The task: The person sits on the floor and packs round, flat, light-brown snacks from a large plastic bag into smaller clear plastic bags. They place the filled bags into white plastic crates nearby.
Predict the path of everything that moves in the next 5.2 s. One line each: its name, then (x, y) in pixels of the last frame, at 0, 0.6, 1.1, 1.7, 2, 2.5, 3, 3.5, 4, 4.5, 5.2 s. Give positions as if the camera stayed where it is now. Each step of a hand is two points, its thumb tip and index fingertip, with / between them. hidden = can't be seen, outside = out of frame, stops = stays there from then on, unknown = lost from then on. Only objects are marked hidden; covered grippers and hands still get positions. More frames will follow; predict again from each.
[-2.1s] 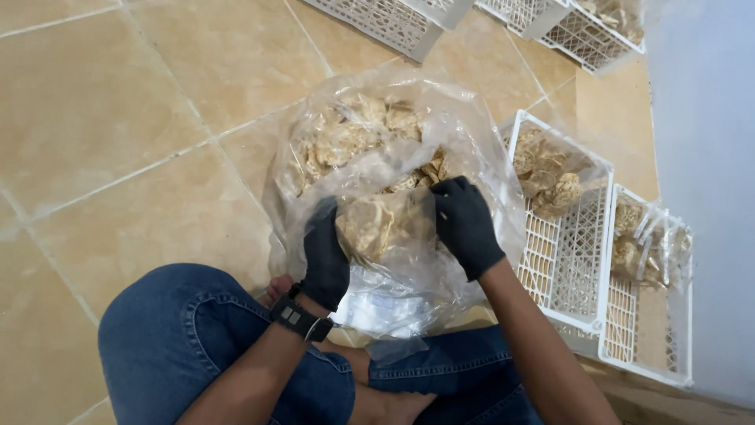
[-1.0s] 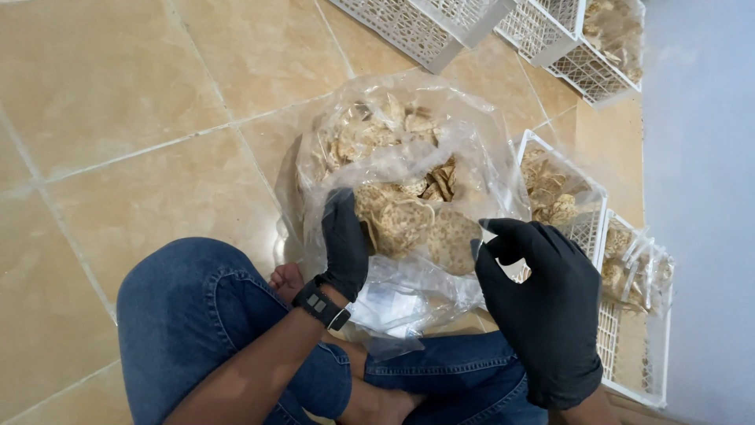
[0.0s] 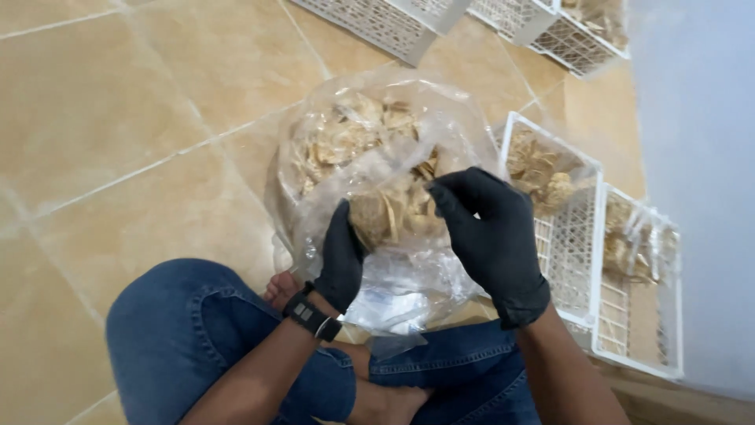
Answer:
small clear bag of snacks: (392, 216) (375, 221) (370, 233) (383, 223) (393, 233) (386, 231) (387, 232) (394, 238) (387, 229) (390, 223) (430, 240)
round light-brown chip: hidden hidden hidden (492, 210) (430, 237) hidden hidden hidden hidden hidden hidden
left hand: (340, 197)/(358, 196) (323, 191)/(335, 187) (324, 199)/(336, 192) (335, 203)/(347, 199) (334, 209)/(349, 200) (331, 211)/(346, 198) (338, 208)/(352, 207) (356, 202)/(362, 196) (340, 204)/(351, 204) (341, 207)/(359, 206) (370, 223)/(389, 217)
right hand: (430, 183)/(431, 190) (425, 203)/(421, 183) (445, 167)/(443, 151) (520, 212)/(530, 215) (453, 235)/(467, 248) (444, 235)/(449, 208) (415, 239)/(427, 243) (428, 263)/(425, 275) (415, 290)/(449, 238) (426, 260)/(493, 204) (458, 280)/(466, 261)

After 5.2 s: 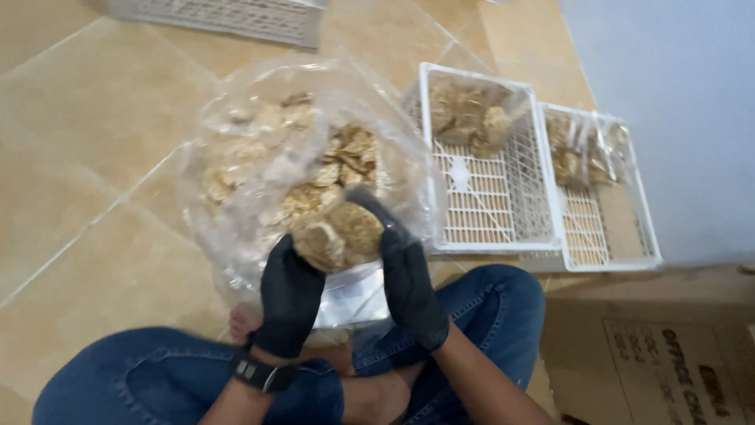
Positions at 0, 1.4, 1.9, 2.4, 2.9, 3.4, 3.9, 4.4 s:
small clear bag of snacks: (340, 234) (438, 103) (439, 106) stops
small clear plastic bag: hidden hidden hidden hidden hidden (373, 326) (408, 286) (367, 239)
right hand: (382, 263)/(380, 243) (433, 128)/(440, 122) (434, 139)/(442, 127) (435, 146)/(448, 136) (488, 203)/(488, 204) (384, 322)/(384, 318) (437, 242)/(429, 234) (417, 203)/(409, 221)

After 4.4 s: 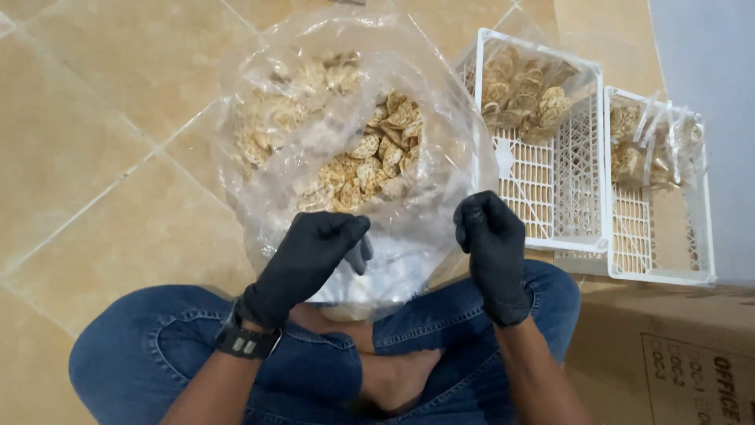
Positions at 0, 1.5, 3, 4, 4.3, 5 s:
small clear plastic bag: (410, 230) (404, 227) (376, 225) (376, 231) (360, 189) (355, 187)
left hand: (376, 224)/(377, 251) (398, 229)/(392, 253) (384, 221)/(359, 219) (385, 239)/(381, 219) (348, 214)/(332, 213) (337, 207)/(325, 205)
right hand: (470, 197)/(458, 214) (424, 205)/(426, 237) (391, 230)/(393, 215) (394, 232)/(400, 225) (400, 186)/(397, 175) (416, 139)/(416, 132)

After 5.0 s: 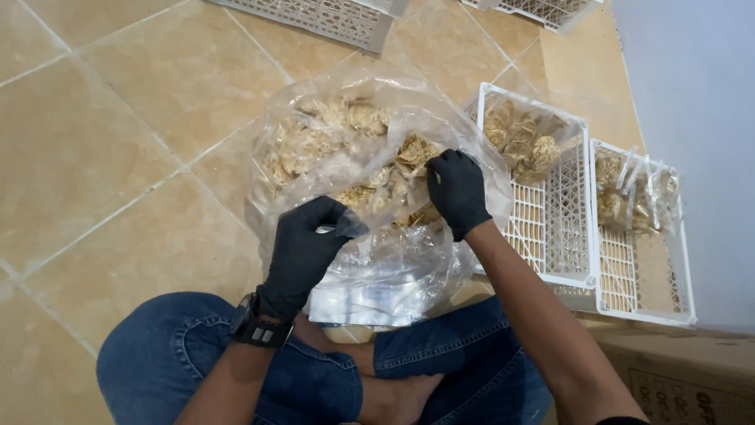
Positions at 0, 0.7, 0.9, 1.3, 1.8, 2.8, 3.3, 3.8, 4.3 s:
small clear plastic bag: (380, 207) (392, 211) (405, 222) (395, 221) (398, 212) (367, 192) (367, 178) (382, 215) (386, 218)
round light-brown chip: hidden (459, 159) (474, 186) (406, 213) (402, 207) (348, 217) (341, 208) (331, 211) (340, 219)
left hand: (363, 224)/(353, 221) (368, 222)/(358, 223) (374, 229)/(360, 228) (378, 230)/(377, 230) (365, 210)/(378, 212) (377, 216)/(371, 195) (368, 215)/(353, 187) (363, 213)/(355, 188) (362, 220)/(364, 196)
right hand: (427, 172)/(427, 165) (468, 159)/(470, 147) (472, 176)/(490, 158) (411, 211)/(418, 197) (423, 222)/(423, 186) (387, 172)/(374, 182) (433, 127)/(421, 108) (430, 206)/(433, 183) (482, 196)/(486, 189)

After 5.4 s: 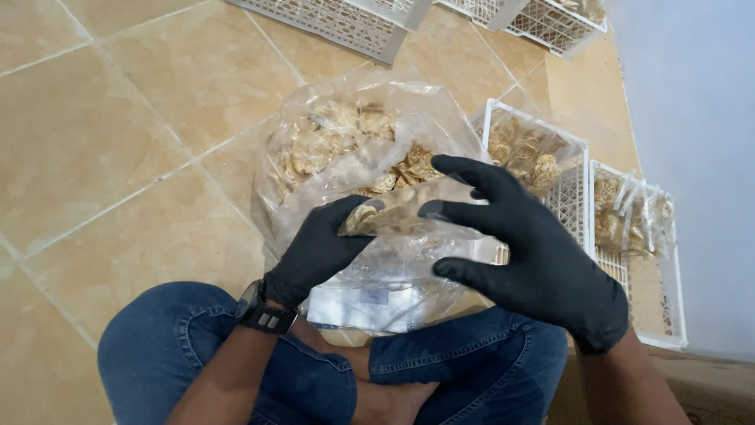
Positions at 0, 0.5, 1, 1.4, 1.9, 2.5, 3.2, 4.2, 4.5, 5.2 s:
small clear plastic bag: (407, 210) (392, 199) (412, 190) (393, 182) (408, 194) (383, 187) (385, 158) (351, 152) (372, 162) (368, 186)
round light-brown chip: (357, 220) (355, 205) (383, 195) (355, 185) (380, 208) (348, 180) (343, 141) (322, 156) (331, 166) (338, 182)
round light-brown chip: (401, 215) (378, 201) (408, 203) (381, 185) (401, 204) (388, 204) (377, 176) (338, 178) (339, 182) (335, 194)
left hand: (377, 232)/(381, 203) (363, 218)/(365, 182) (369, 202)/(370, 181) (369, 215)/(373, 212) (385, 229)/(381, 186) (367, 205)/(382, 197) (332, 180)/(346, 170) (356, 193)/(359, 169) (312, 165)/(321, 175) (319, 160)/(334, 159)
right hand: (439, 260)/(421, 215) (455, 190)/(446, 196) (474, 164)/(452, 171) (469, 173)/(442, 173) (468, 165)/(443, 162) (453, 172)/(424, 166) (457, 123)/(445, 121) (395, 130)/(392, 128) (479, 133)/(448, 88) (412, 154)/(416, 157)

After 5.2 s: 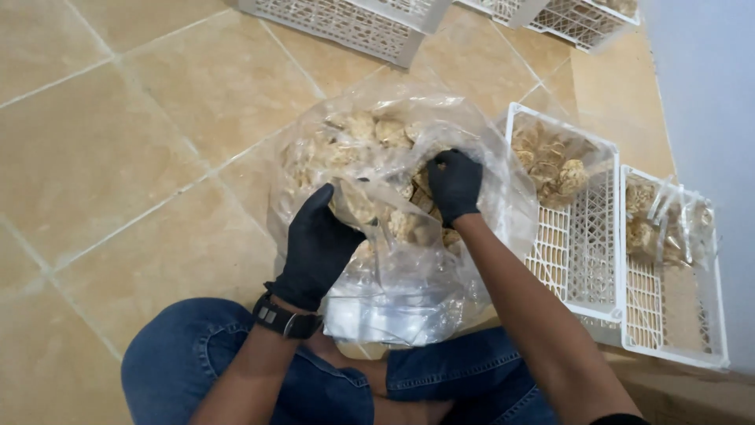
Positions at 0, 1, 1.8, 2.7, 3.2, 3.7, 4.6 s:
small clear plastic bag: (383, 207) (409, 216) (412, 198) (365, 174) (368, 181) (376, 178) (398, 201)
round light-brown chip: (352, 203) (368, 212) hidden hidden hidden hidden hidden
round light-brown chip: (349, 215) (363, 230) hidden hidden hidden hidden hidden
round light-brown chip: hidden (432, 237) (383, 207) (336, 182) (337, 186) (337, 186) (354, 189)
left hand: (332, 181)/(348, 178) (351, 207)/(364, 211) (351, 196)/(375, 202) (309, 167)/(336, 165) (307, 177)/(331, 175) (306, 178)/(329, 179) (329, 198)/(334, 195)
right hand: (429, 164)/(433, 166) (463, 236)/(447, 223) (465, 164)/(465, 164) (391, 200)/(402, 194) (404, 194)/(418, 190) (438, 181)/(453, 180) (495, 190)/(505, 208)

